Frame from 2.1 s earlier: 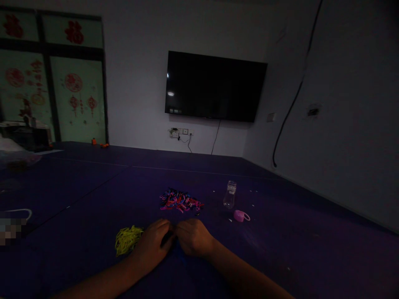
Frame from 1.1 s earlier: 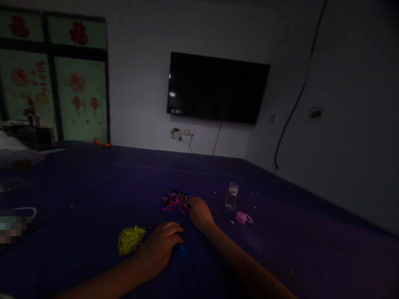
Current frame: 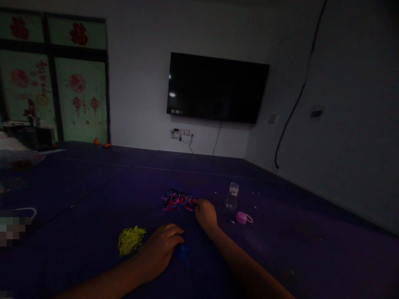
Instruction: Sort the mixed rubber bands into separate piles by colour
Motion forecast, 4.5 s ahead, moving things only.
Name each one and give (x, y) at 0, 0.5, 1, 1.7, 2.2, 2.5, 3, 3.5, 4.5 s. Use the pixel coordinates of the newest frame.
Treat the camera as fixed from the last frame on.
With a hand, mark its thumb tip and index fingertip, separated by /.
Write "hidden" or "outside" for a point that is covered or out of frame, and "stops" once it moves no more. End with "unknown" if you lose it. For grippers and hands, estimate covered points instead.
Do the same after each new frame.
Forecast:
blue rubber band: hidden hidden hidden (176, 230) (177, 240) hidden hidden hidden hidden
left hand: (173, 244)/(187, 246) (174, 243)/(188, 246) (174, 244)/(187, 246) (171, 235)/(176, 227) (172, 239)/(175, 241) (174, 244)/(178, 245) (176, 245)/(180, 248) (175, 242)/(185, 247) (174, 243)/(185, 247)
right hand: (199, 207)/(192, 205) (197, 209)/(191, 207) (197, 210)/(191, 209) (181, 223)/(175, 231) (182, 219)/(175, 223) (190, 212)/(180, 205) (190, 214)/(182, 210) (189, 211)/(183, 207) (187, 217)/(178, 210)

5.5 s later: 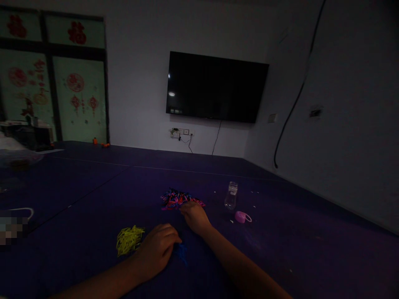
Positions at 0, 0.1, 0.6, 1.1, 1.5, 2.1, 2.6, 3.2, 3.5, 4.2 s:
blue rubber band: hidden hidden (178, 219) (177, 229) hidden hidden hidden hidden hidden hidden
left hand: (172, 242)/(184, 247) (172, 242)/(183, 247) (169, 236)/(180, 230) (171, 235)/(179, 234) (175, 240)/(187, 235) (179, 245)/(192, 244) stops
right hand: (184, 214)/(177, 213) (182, 214)/(176, 214) (179, 207)/(174, 207) (177, 217)/(171, 216) (182, 209)/(176, 209) (195, 207)/(188, 206) (192, 209)/(185, 208) (192, 209)/(183, 208) (191, 210)/(182, 208) (196, 205)/(186, 201)

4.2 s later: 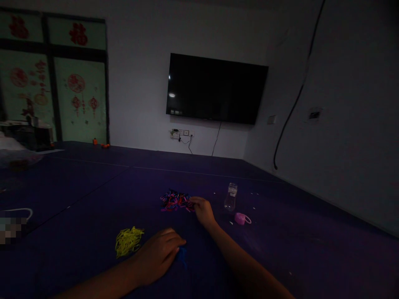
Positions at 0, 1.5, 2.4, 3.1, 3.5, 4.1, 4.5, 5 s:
left hand: (179, 250)/(190, 247) (177, 251)/(189, 247) (173, 240)/(182, 240) (177, 245)/(186, 241) (177, 248)/(188, 245) stops
right hand: (196, 206)/(186, 202) (184, 216)/(175, 214) (183, 217)/(176, 224) (191, 207)/(185, 210) (189, 199)/(187, 194) (193, 192)/(186, 197) stops

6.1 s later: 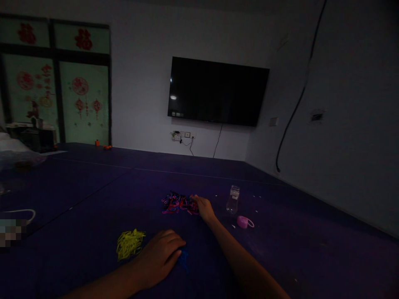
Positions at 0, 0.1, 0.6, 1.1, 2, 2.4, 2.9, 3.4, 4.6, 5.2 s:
left hand: (179, 252)/(189, 248) (179, 253)/(189, 249) (179, 253)/(189, 249) (179, 253)/(189, 250) (167, 230)/(172, 234) (170, 234)/(174, 236) (180, 249)/(189, 251) (180, 252)/(189, 251) stops
right hand: (194, 195)/(189, 202) (193, 198)/(189, 203) (191, 200)/(190, 205) (193, 199)/(194, 208) (172, 220)/(174, 230) (175, 236)/(176, 233) (175, 205)/(172, 216) (174, 214)/(169, 214) (195, 201)/(191, 200) (195, 202)/(193, 200)

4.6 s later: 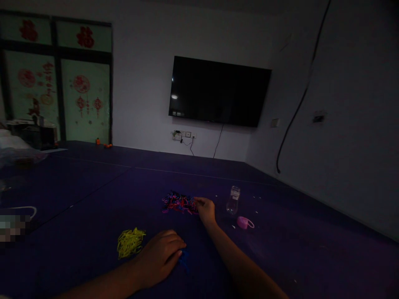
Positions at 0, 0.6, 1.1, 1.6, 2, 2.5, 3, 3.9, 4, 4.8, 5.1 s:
right hand: (195, 201)/(191, 200) (195, 202)/(193, 199) (194, 201)/(194, 202) (195, 200)/(195, 202) (197, 203)/(194, 200) (195, 203)/(192, 201) (196, 203)/(194, 199) (189, 204)/(186, 207) (190, 206)/(186, 208) (192, 203)/(188, 205) (193, 199)/(192, 200)

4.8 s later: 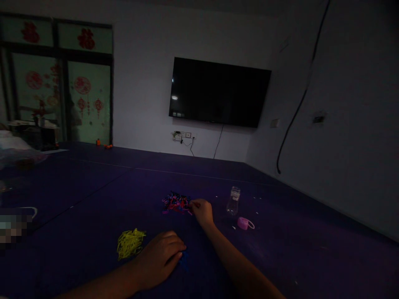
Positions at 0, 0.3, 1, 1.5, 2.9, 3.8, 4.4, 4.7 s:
blue rubber band: hidden (193, 201) (179, 234) hidden hidden hidden hidden hidden
left hand: (182, 254)/(190, 254) (182, 254)/(190, 253) (175, 239)/(179, 245) (175, 243)/(183, 241) (180, 254)/(191, 246) stops
right hand: (192, 204)/(188, 206) (194, 200)/(192, 200) (180, 234)/(179, 230) (186, 212)/(189, 231) (179, 212)/(178, 213) (188, 206)/(186, 204) (185, 209)/(180, 210) (185, 210)/(180, 212)

